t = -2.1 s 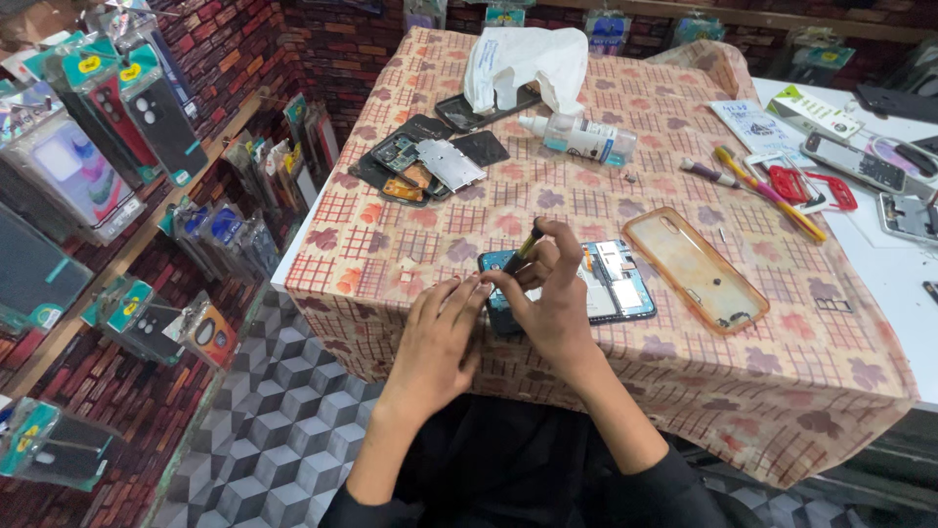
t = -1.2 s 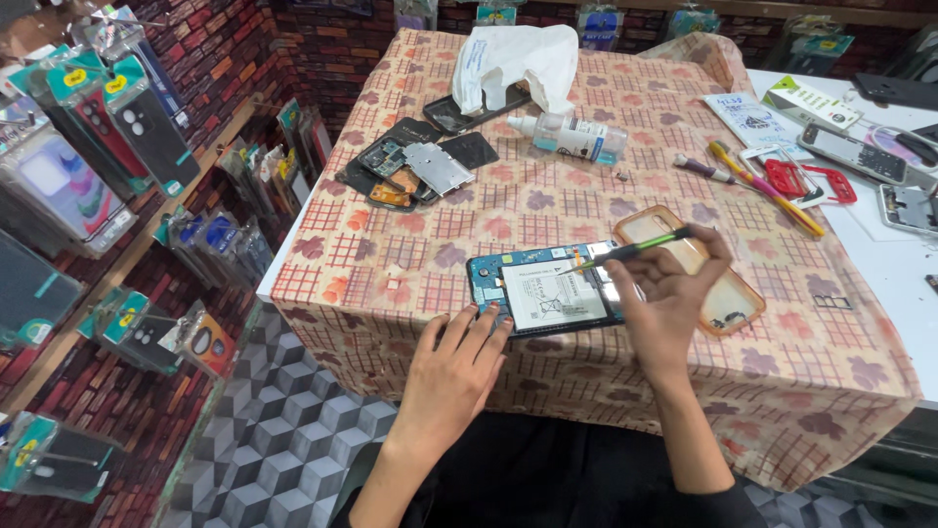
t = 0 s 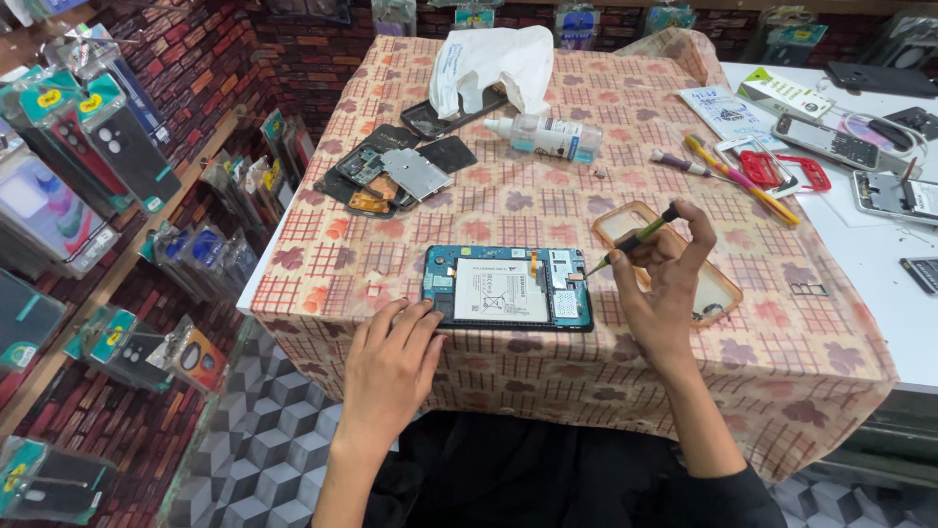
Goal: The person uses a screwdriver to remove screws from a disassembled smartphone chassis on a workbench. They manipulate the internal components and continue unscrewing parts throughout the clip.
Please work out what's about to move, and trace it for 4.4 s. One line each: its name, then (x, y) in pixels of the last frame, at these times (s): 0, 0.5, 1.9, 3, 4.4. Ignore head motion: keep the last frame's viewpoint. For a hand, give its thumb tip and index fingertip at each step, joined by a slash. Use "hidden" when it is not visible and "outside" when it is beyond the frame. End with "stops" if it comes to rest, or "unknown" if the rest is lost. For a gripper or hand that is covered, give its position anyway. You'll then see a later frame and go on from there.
black and green screwdriver: (632, 242) (632, 242) (613, 219) (596, 215) (608, 214)
left hand: (439, 339)/(435, 312) (452, 349)/(455, 304) (447, 346)/(456, 303) (447, 346)/(454, 302) (575, 257)/(570, 253)
right hand: (619, 255)/(678, 206) (617, 254)/(679, 205) (600, 230)/(648, 180) (595, 231)/(617, 176) (597, 220)/(638, 168)

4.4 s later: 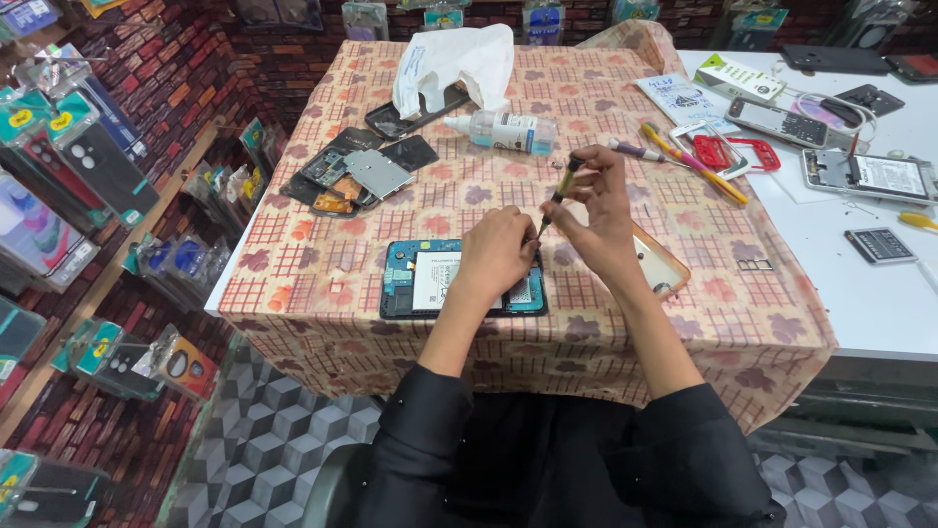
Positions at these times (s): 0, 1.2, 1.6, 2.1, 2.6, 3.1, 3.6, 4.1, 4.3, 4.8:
right hand: (547, 207)/(579, 155) (555, 202)/(588, 159) (552, 205)/(581, 161) (552, 207)/(579, 162) (551, 213)/(563, 169) (558, 208)/(578, 163) stops

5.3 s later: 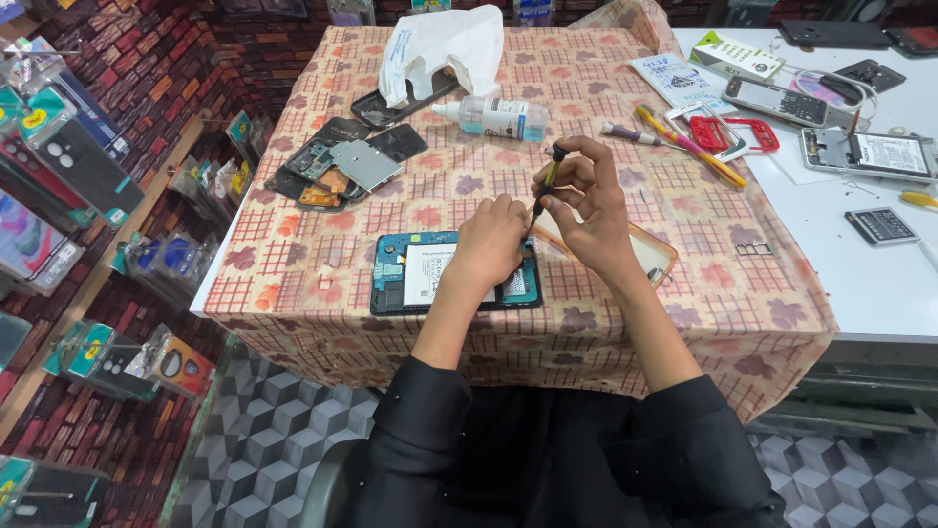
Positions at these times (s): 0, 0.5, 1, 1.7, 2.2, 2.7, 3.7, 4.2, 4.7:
black and green screwdriver: (542, 197) (544, 193) (540, 188) (537, 191) (541, 184) (538, 189) (603, 157) (616, 153) (574, 203)
left hand: (516, 246)/(521, 223) (515, 247)/(522, 225) (525, 239)/(520, 221) (525, 237)/(520, 216) (523, 234)/(519, 216) (524, 234)/(520, 218) (532, 213)/(522, 208) (544, 213)/(548, 197) (521, 255)/(519, 238)
right hand: (544, 203)/(563, 146) (543, 199)/(563, 141) (537, 202)/(554, 142) (524, 215)/(551, 144) (538, 209)/(558, 136) (525, 214)/(557, 137) (596, 167)/(670, 116) (599, 171)/(672, 112) (555, 223)/(613, 153)

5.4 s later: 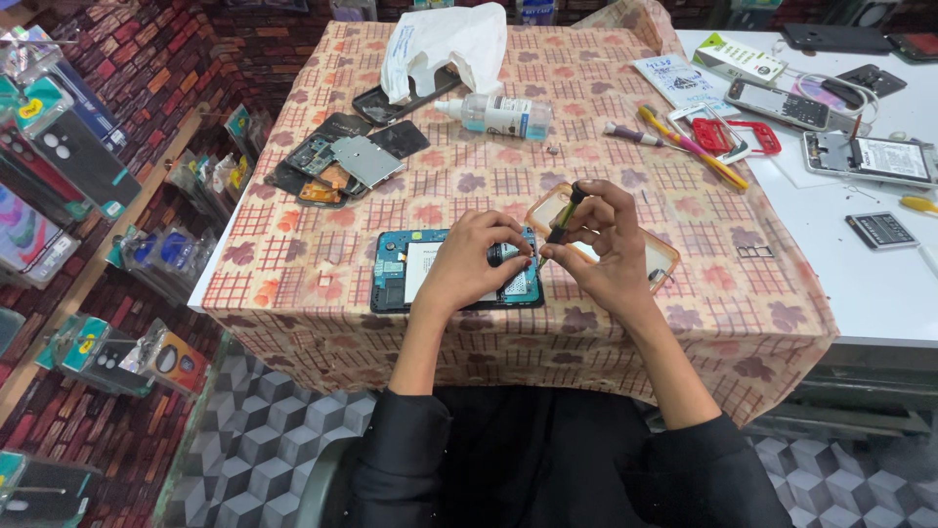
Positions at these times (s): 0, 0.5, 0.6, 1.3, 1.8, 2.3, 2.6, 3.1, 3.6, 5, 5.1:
left hand: (526, 264)/(523, 255) (526, 266)/(524, 256) (527, 269)/(523, 257) (528, 271)/(525, 258) (523, 285)/(526, 273) (529, 287)/(524, 270) (534, 281)/(526, 269) (532, 281)/(520, 273) (529, 283)/(518, 276) stops
right hand: (546, 252)/(584, 184) (545, 253)/(585, 186) (545, 254)/(584, 185) (545, 252)/(583, 186) (546, 257)/(576, 189) (548, 249)/(570, 185) (562, 242)/(584, 220) (578, 385)/(566, 353) (589, 395)/(577, 366) (560, 372)/(547, 355) (559, 370)/(546, 354)

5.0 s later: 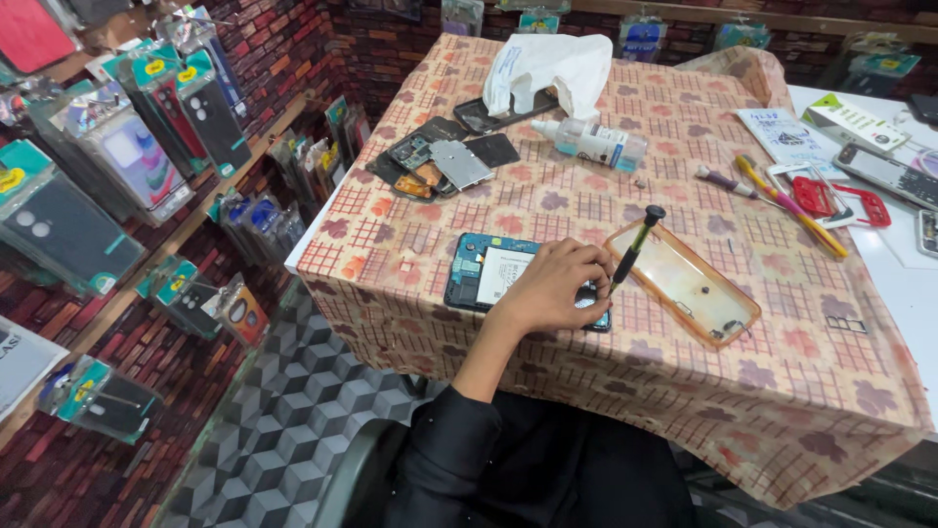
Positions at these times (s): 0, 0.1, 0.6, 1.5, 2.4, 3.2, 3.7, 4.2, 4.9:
black and green screwdriver: (630, 257) (629, 259) (627, 252) (626, 255) (626, 267) (641, 268) (642, 268) (659, 262) (760, 275)
left hand: (602, 308)/(590, 303) (602, 308)/(592, 301) (601, 305)/(591, 294) (606, 305)/(595, 294) (606, 305)/(600, 290) (600, 304)/(601, 298) (599, 305)/(597, 298) (607, 294)/(600, 283) (674, 278)/(670, 269)
right hand: (618, 397)/(609, 377) (618, 395)/(608, 375) (624, 398)/(613, 382) (655, 321)/(703, 286) (619, 293)/(667, 225) (631, 270)/(678, 224) (648, 272)/(686, 226) (668, 259)/(724, 220) (772, 277)/(858, 288)

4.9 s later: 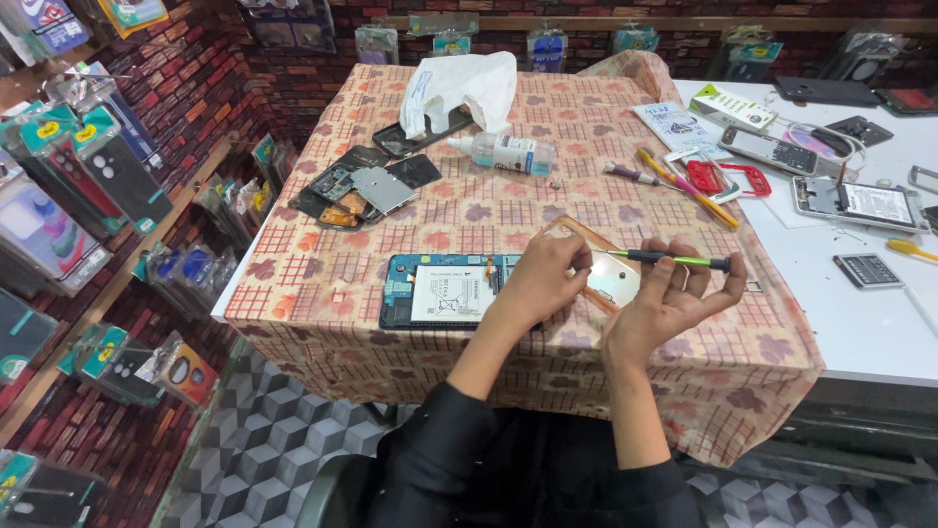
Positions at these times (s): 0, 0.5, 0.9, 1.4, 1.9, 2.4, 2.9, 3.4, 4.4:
black and green screwdriver: (655, 258) (634, 255) (590, 252) (407, 243) (402, 251) (400, 255) (400, 256) (396, 259) (390, 242)
left hand: (587, 271)/(583, 263) (503, 255)/(504, 248) (385, 298)/(382, 277) (400, 338)/(376, 299) stops
right hand: (664, 258)/(734, 258) (634, 250)/(699, 238) (587, 248)/(647, 224) (396, 245)/(423, 194) (390, 256)/(416, 207) (389, 261)/(415, 212) (389, 262)/(415, 214) (391, 263)/(405, 219) (379, 262)/(385, 200)

